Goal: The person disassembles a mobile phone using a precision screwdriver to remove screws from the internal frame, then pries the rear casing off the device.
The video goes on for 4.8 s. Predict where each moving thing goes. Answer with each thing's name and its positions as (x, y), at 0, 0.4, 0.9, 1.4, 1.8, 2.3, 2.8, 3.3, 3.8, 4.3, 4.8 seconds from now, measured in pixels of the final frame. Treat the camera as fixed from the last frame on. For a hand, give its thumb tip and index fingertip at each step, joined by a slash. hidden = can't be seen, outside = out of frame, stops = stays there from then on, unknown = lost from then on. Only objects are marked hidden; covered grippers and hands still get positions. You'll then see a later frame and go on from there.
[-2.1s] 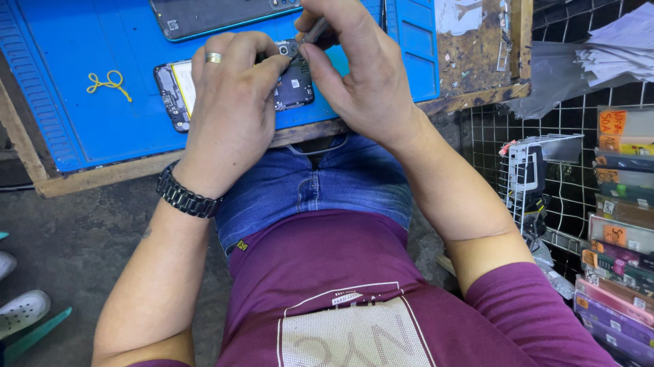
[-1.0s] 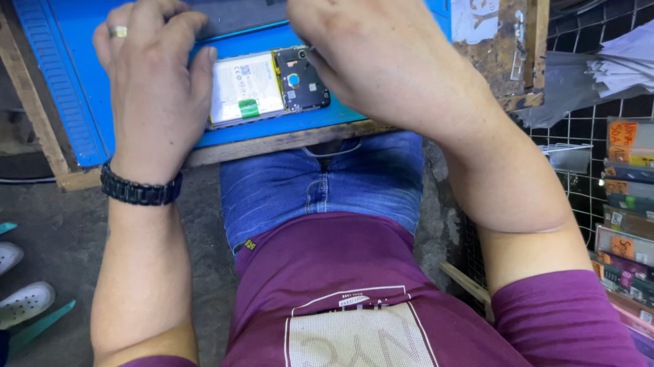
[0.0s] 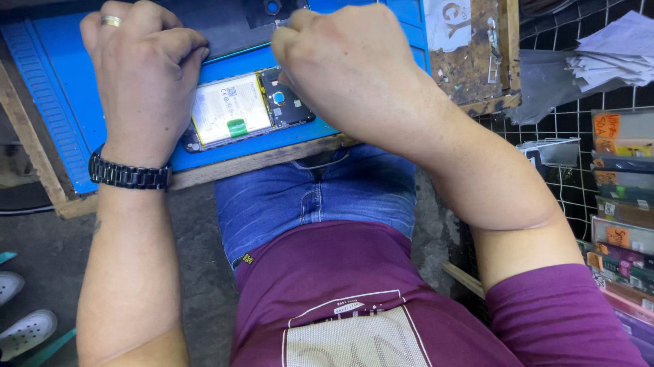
silver precision screwdriver: hidden hidden hidden (381, 56) (379, 73) (368, 77) (364, 77) (364, 79) (354, 77) (332, 78) (317, 88)
left hand: (192, 63)/(201, 55) (196, 59)/(200, 51) (195, 56)/(196, 52) (261, 89)/(260, 83) (293, 96)/(292, 90) (279, 83)/(271, 77) (294, 102)/(288, 79) (298, 106)/(291, 95) (302, 107)/(297, 101) (291, 111)/(301, 88) (292, 116)/(305, 84)
right hand: (293, 74)/(300, 57) (288, 66)/(285, 56) (313, 82)/(314, 69) (364, 62)/(407, 32) (363, 78)/(410, 42) (348, 86)/(401, 45) (345, 90)/(401, 42) (343, 92)/(391, 40) (333, 91)/(370, 41) (318, 90)/(330, 50) (315, 99)/(316, 73)

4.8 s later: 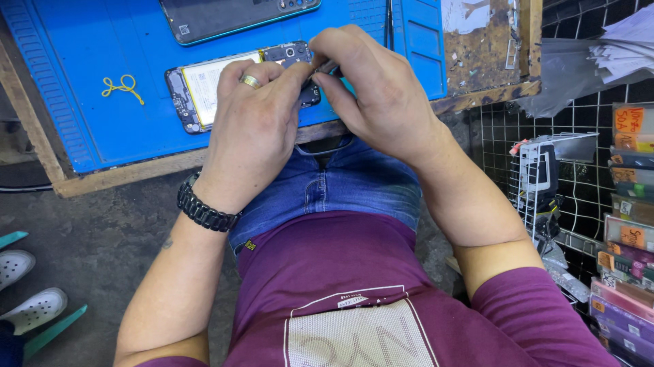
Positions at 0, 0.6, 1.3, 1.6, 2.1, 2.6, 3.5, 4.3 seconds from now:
silver precision screwdriver: (323, 65) hidden hidden hidden hidden (346, 72) (340, 65) (348, 59)
phone body with exposed battery: (242, 87) (225, 80) (231, 79) (230, 87) (232, 81) (244, 95) (239, 93) (239, 95)
left hand: (296, 97)/(310, 61) (235, 109)/(215, 71) (245, 121)/(221, 80) (249, 124)/(224, 85) (244, 120)/(220, 83) (251, 132)/(229, 93) (201, 128)/(188, 99) (213, 128)/(195, 102)
right hand: (320, 79)/(322, 48) (295, 66)/(303, 48) (308, 73)/(305, 59) (307, 82)/(298, 66) (337, 81)/(329, 71) (333, 111)/(336, 74) (334, 107)/(336, 79) (267, 152)/(251, 116)

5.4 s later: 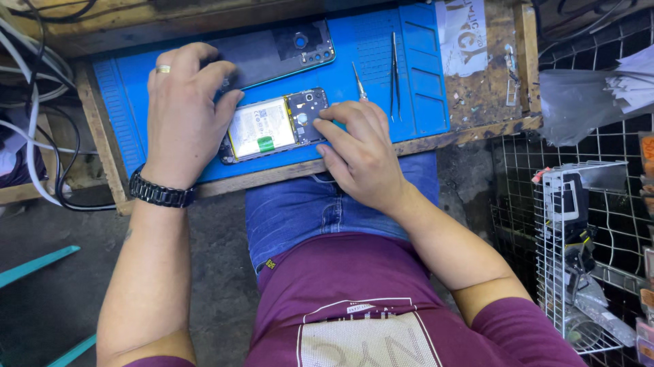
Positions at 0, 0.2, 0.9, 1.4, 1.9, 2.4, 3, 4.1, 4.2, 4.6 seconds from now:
silver precision screwdriver: (363, 96) (363, 96) (363, 96) (374, 90) (384, 95) (374, 113) (377, 123) hidden hidden hidden
left hand: (236, 97)/(231, 80) (223, 88)/(224, 79) (232, 73)/(226, 76) (250, 98)/(244, 92) (254, 121)/(238, 114) (299, 133)/(289, 119) (308, 132)/(300, 123) (301, 155)/(308, 140) (301, 156)/(307, 139) (300, 160)/(302, 136)
right hand: (320, 152)/(318, 125) (320, 150)/(318, 126) (344, 141)/(344, 121) (372, 114)/(383, 79) (387, 108)/(385, 86) (384, 123)/(401, 88) (382, 126)/(408, 83) (318, 142)/(318, 123) (317, 142)/(318, 123) (320, 155)/(304, 140)

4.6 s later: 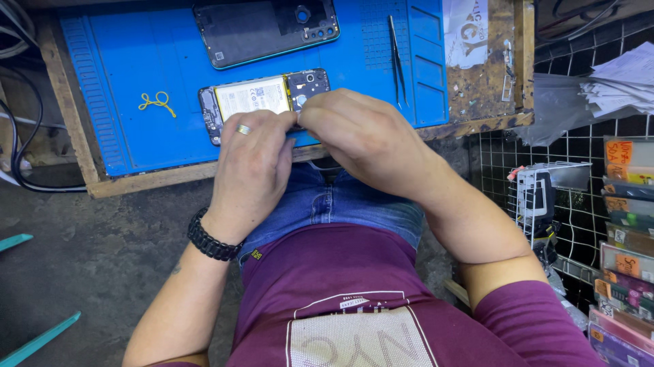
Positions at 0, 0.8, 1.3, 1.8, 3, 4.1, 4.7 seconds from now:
teal phone back cover: (267, 31) hidden hidden hidden (271, 39) (266, 39) (266, 47)
left hand: (290, 142)/(294, 115) (265, 131)/(240, 100) (270, 128)/(241, 96) (267, 128)/(241, 95) (218, 61)/(195, 14) (216, 62)/(193, 18) (199, 67)/(174, 40)
right hand: (318, 136)/(303, 117) (305, 124)/(323, 118) (304, 124)/(323, 116) (309, 123)/(319, 117) (385, 107)/(383, 89) (316, 54)/(318, 50) (373, 52)/(374, 25)

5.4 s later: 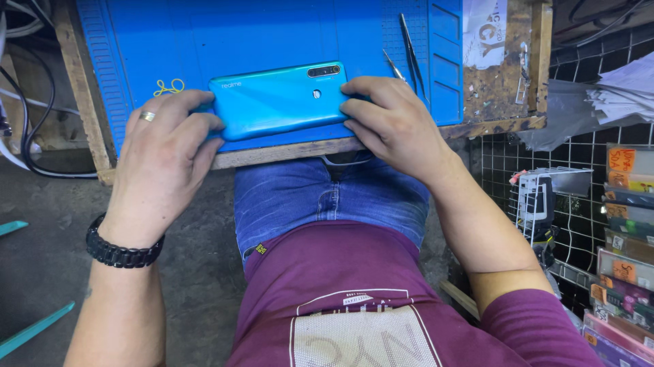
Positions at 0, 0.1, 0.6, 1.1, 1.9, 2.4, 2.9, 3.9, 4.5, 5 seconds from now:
phone body with exposed battery: hidden hidden hidden hidden hidden (309, 90) (313, 36) (305, 52) (308, 54) (298, 49)
teal phone back cover: (280, 100) (280, 102) (284, 98) (286, 99) (292, 102) (304, 65) (306, 33) (280, 35) (289, 42) (273, 40)
left hand: (218, 145)/(216, 126) (219, 146)/(218, 126) (271, 136)/(263, 84) (277, 138)/(273, 86) (278, 140)/(282, 74) (303, 132)/(281, 46) (308, 118)/(305, 44) (273, 73)/(306, 19) (283, 89)/(296, 3) (260, 59)/(291, 11)
right hand: (347, 127)/(345, 108) (347, 128)/(345, 110) (350, 127)/(349, 99) (346, 130)/(348, 96) (347, 101)/(357, 46) (336, 114)/(349, 45) (285, 145)/(329, 61) (288, 130)/(320, 61) (297, 134)/(321, 70) (300, 129)/(316, 54)

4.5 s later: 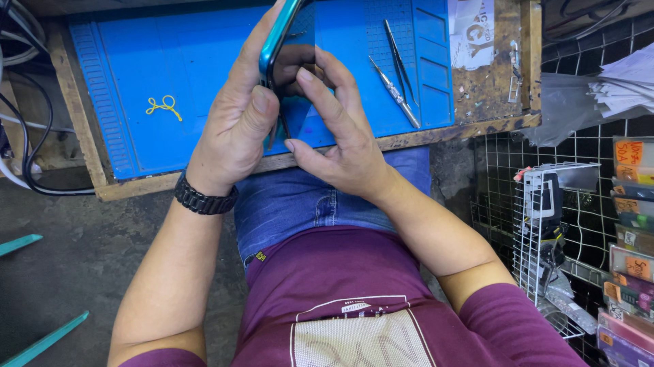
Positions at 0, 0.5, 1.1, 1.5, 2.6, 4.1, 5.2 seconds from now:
phone body with exposed battery: (292, 65) (283, 60) (304, 80) (299, 84) (314, 80) (291, 80) (274, 64)
teal phone back cover: (271, 56) (257, 54) (283, 82) (269, 89) (279, 95) (283, 82) (227, 42)
left hand: (262, 104)/(275, 18) (243, 74)/(273, 25) (290, 38)/outside (267, 39)/(267, 3) (276, 58)/(258, 15) (299, 83)/(255, 8) (270, 52)/(249, 16)
right hand: (289, 143)/(304, 80) (291, 138)/(299, 65) (308, 139)/(303, 54) (320, 148)/(308, 58) (305, 131)/(327, 57) (309, 144)/(301, 64) (274, 131)/(271, 78)

